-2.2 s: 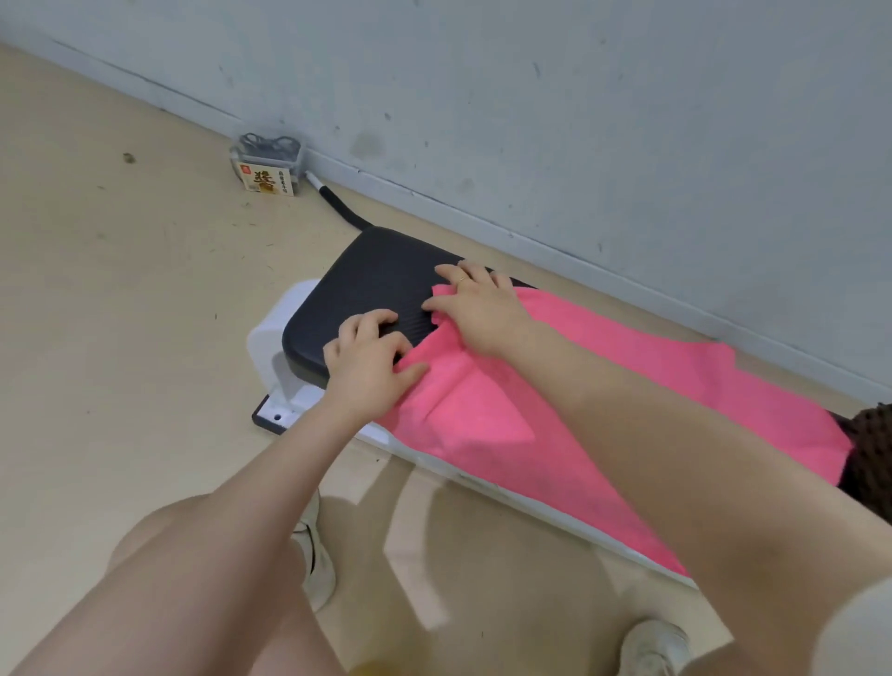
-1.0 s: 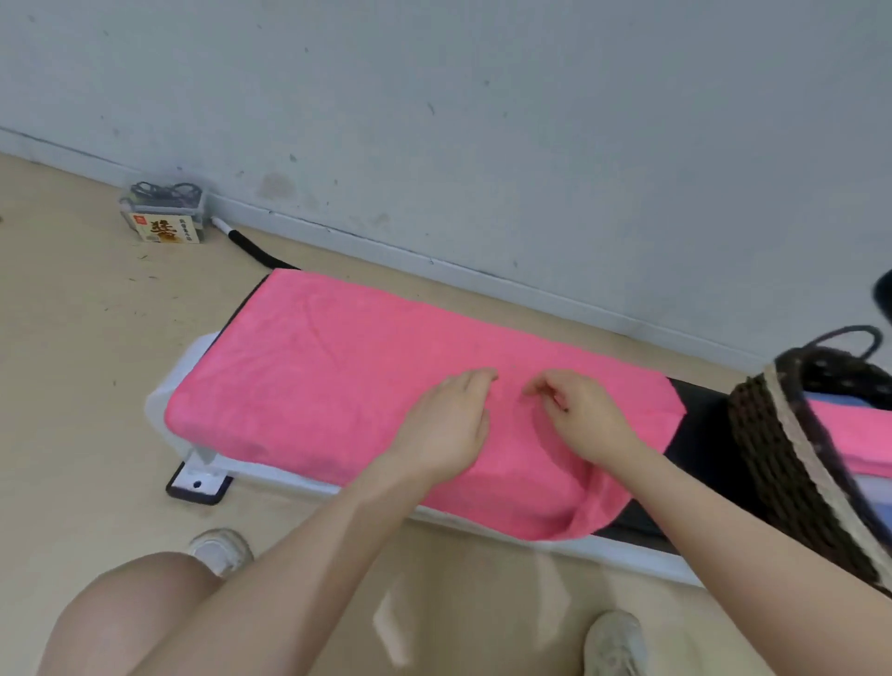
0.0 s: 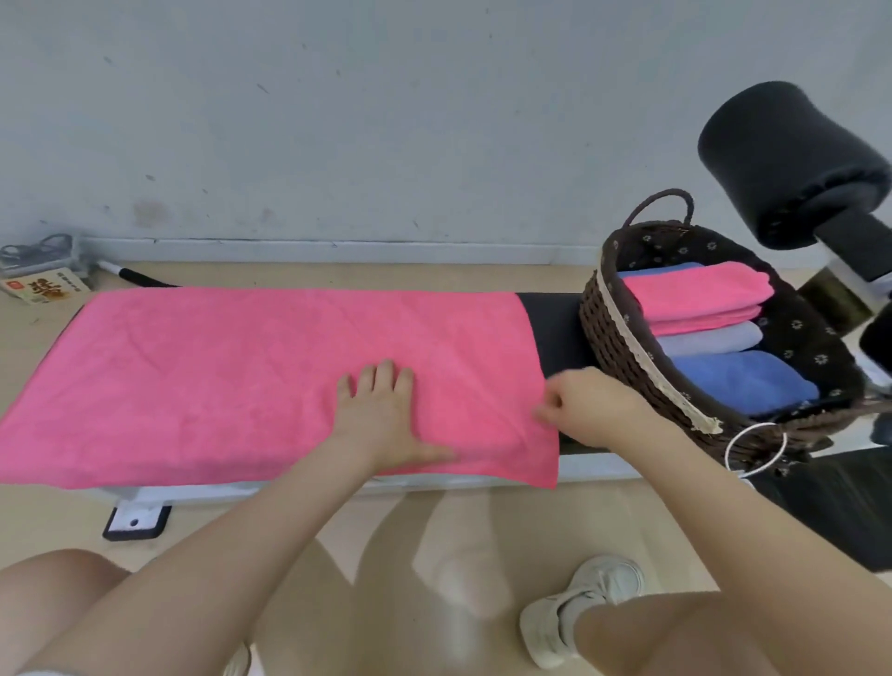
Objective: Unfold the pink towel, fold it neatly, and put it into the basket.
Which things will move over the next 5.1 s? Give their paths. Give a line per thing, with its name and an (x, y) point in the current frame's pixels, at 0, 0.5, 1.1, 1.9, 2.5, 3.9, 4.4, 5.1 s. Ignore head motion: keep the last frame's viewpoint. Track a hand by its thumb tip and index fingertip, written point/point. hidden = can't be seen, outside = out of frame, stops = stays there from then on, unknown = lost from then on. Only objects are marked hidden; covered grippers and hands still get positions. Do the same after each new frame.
pink towel: (286, 383) (299, 380) (311, 373) (299, 385) (247, 373) (234, 383) (250, 373) (262, 396)
left hand: (449, 444)/(406, 369) (467, 351)/(454, 307) (455, 366)/(438, 305) (426, 452)/(429, 433) (274, 403)/(300, 382) (219, 375)/(221, 370) (237, 382)/(257, 370) (222, 301)/(225, 309)
right hand: (537, 408)/(559, 418) (509, 293)/(517, 310) (438, 343)/(442, 312) (548, 444)/(554, 453) (327, 358)/(318, 342) (227, 369)/(222, 371) (252, 380)/(242, 381) (293, 384)/(279, 376)

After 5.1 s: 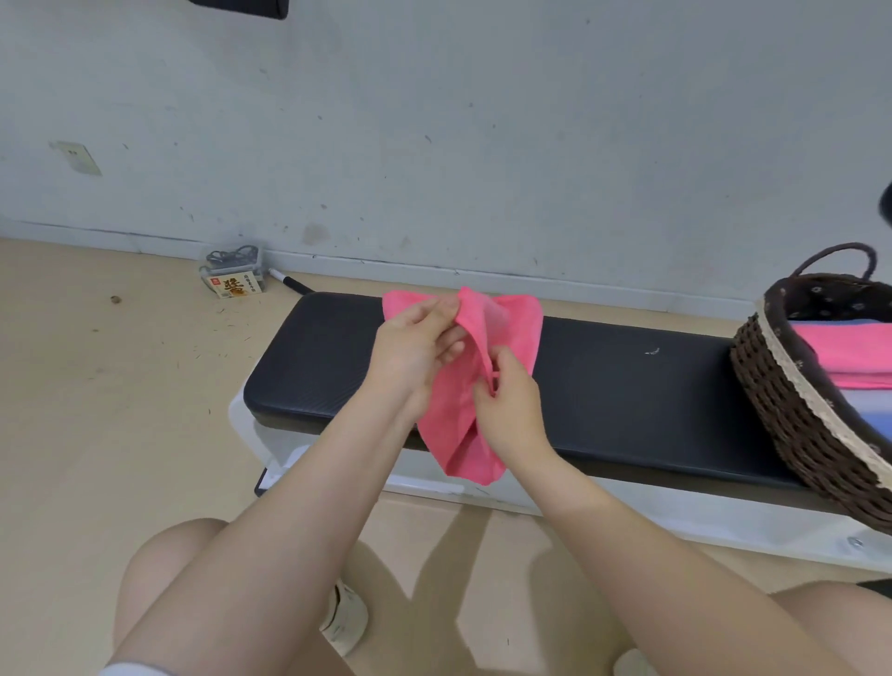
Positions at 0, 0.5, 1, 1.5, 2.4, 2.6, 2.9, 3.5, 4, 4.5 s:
pink towel: (464, 379) (503, 351) (605, 281) (609, 143) (558, 376) (564, 375) (576, 418) (573, 402) stops
left hand: (456, 299)/(460, 305) (399, 257)/(414, 256) (409, 135)/(418, 130) (462, 90)/(483, 63) (438, 402)/(447, 394) (437, 401)/(442, 399) (444, 407)/(456, 418) (486, 315)/(482, 341) (496, 309)/(485, 319) (546, 379)/(546, 344)
right hand: (479, 375)/(470, 367) (684, 338)/(670, 328) (846, 173)/(854, 144) (792, 118)/(803, 85) (667, 470)/(664, 458) (690, 435)/(692, 437) (705, 443)/(705, 444) (699, 385)/(688, 398) (693, 375)/(690, 379) (538, 375)/(548, 343)

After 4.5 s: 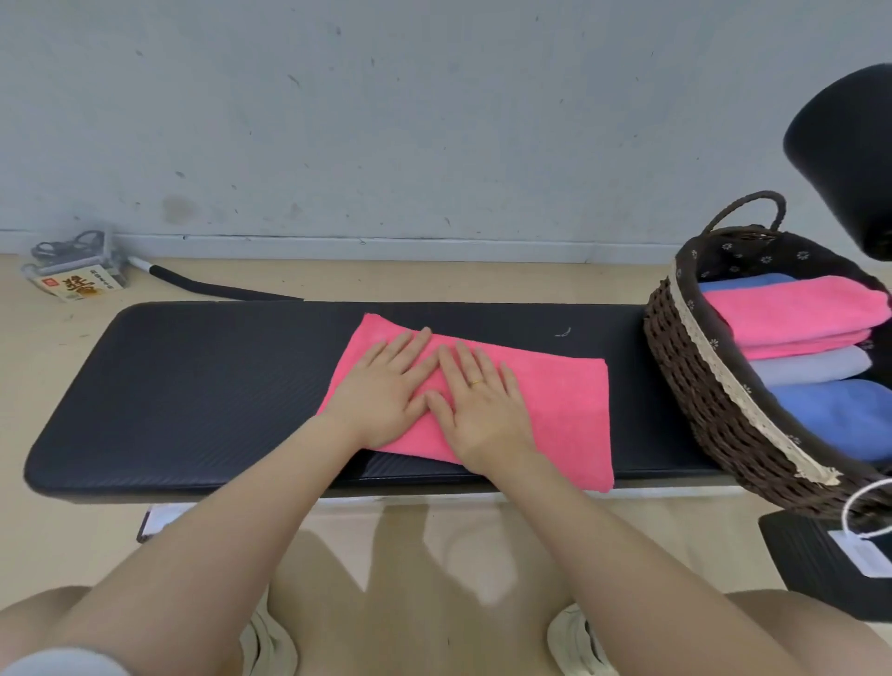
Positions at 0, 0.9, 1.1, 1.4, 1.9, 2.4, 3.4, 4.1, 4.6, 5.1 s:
pink towel: (477, 404) (452, 393) (454, 391) (457, 391) (413, 399) (391, 385) (438, 385) (382, 410) (411, 416) (542, 404)
left hand: (439, 395)/(442, 341) (419, 391)/(362, 332) (479, 402)/(452, 341) (506, 426)/(472, 347) (397, 358)/(412, 340) (358, 358)/(343, 324) (442, 427)/(416, 334) (366, 363)/(383, 312) (392, 382)/(397, 349) (498, 398)/(503, 345)
right hand: (431, 386)/(444, 341) (564, 384)/(590, 353) (569, 386)/(601, 354) (541, 380)/(551, 380) (437, 355)/(432, 302) (397, 409)/(415, 344) (460, 367)/(461, 337) (365, 409)/(363, 383) (415, 458)/(445, 427) (576, 432)/(592, 383)

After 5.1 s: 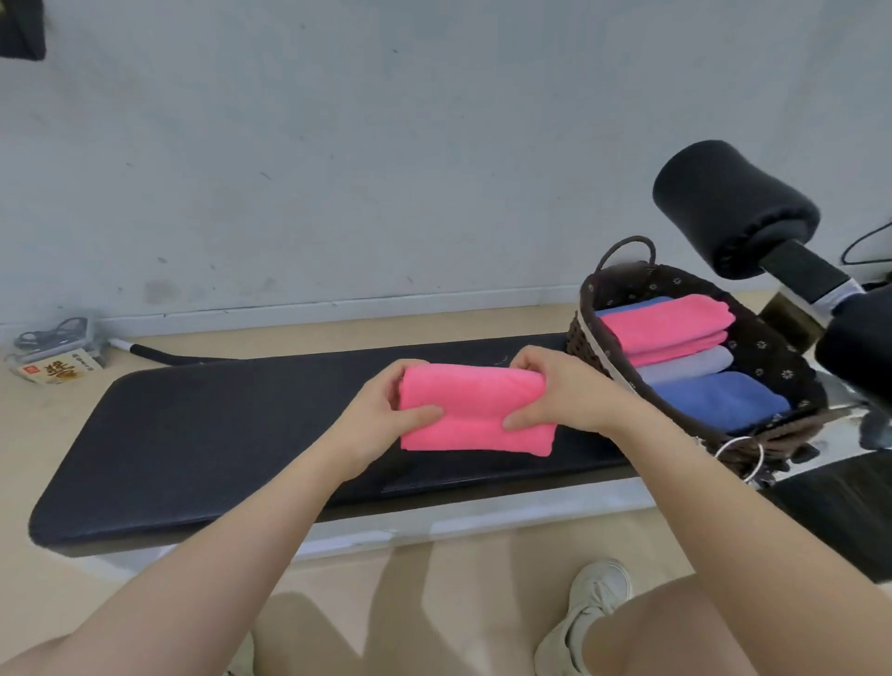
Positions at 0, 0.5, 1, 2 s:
pink towel: (475, 410) (686, 336) (696, 369) (690, 379)
left hand: (441, 409)/(441, 367) (649, 341)/(640, 302) (673, 373)/(653, 334) (668, 404)/(646, 343)
right hand: (503, 428)/(511, 389) (729, 306)/(714, 299) (719, 335)/(746, 325) (664, 381)/(674, 322)

